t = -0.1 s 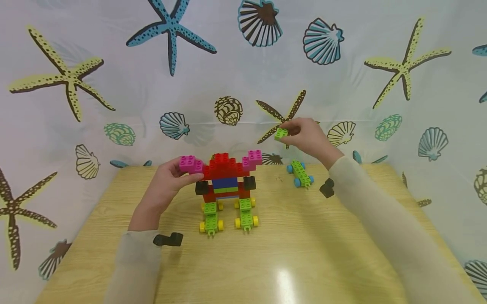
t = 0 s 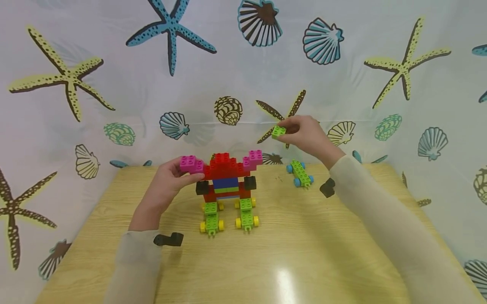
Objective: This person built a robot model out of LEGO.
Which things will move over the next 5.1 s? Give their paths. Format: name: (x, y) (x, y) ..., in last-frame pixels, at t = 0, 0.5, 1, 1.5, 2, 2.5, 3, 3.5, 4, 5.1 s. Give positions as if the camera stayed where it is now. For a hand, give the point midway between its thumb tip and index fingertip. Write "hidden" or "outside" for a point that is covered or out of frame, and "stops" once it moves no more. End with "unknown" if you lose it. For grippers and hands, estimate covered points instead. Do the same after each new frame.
multicolored LEGO robot body: (225, 185) (232, 185) (237, 187) stops
small lime green LEGO brick: (278, 132) (259, 134) (241, 148) (236, 156) stops
left hand: (194, 165) (199, 167) (205, 167) stops
right hand: (261, 135) (244, 137) (229, 149) (224, 155) (223, 156) (226, 151) (264, 148) (288, 170) (284, 177) (291, 172)

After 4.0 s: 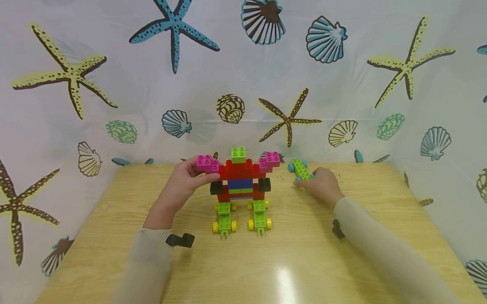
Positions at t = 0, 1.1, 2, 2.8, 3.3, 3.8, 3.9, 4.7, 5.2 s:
multicolored LEGO robot body: (240, 185) (239, 186) (240, 185) (269, 186) stops
small lime green LEGO brick: (238, 155) (238, 155) (238, 155) (270, 156) (275, 161) stops
green LEGO car base with blue wheels: (301, 171) (306, 170) (290, 144) (279, 137) (278, 147) (278, 150) stops
left hand: (208, 166) (207, 166) (208, 165) (235, 166) (238, 148) (246, 148) (246, 149) (245, 151) (242, 154)
right hand: (286, 176) (293, 171) (280, 148) (273, 140) (271, 149) (271, 151) (271, 151) (270, 153) (276, 153)

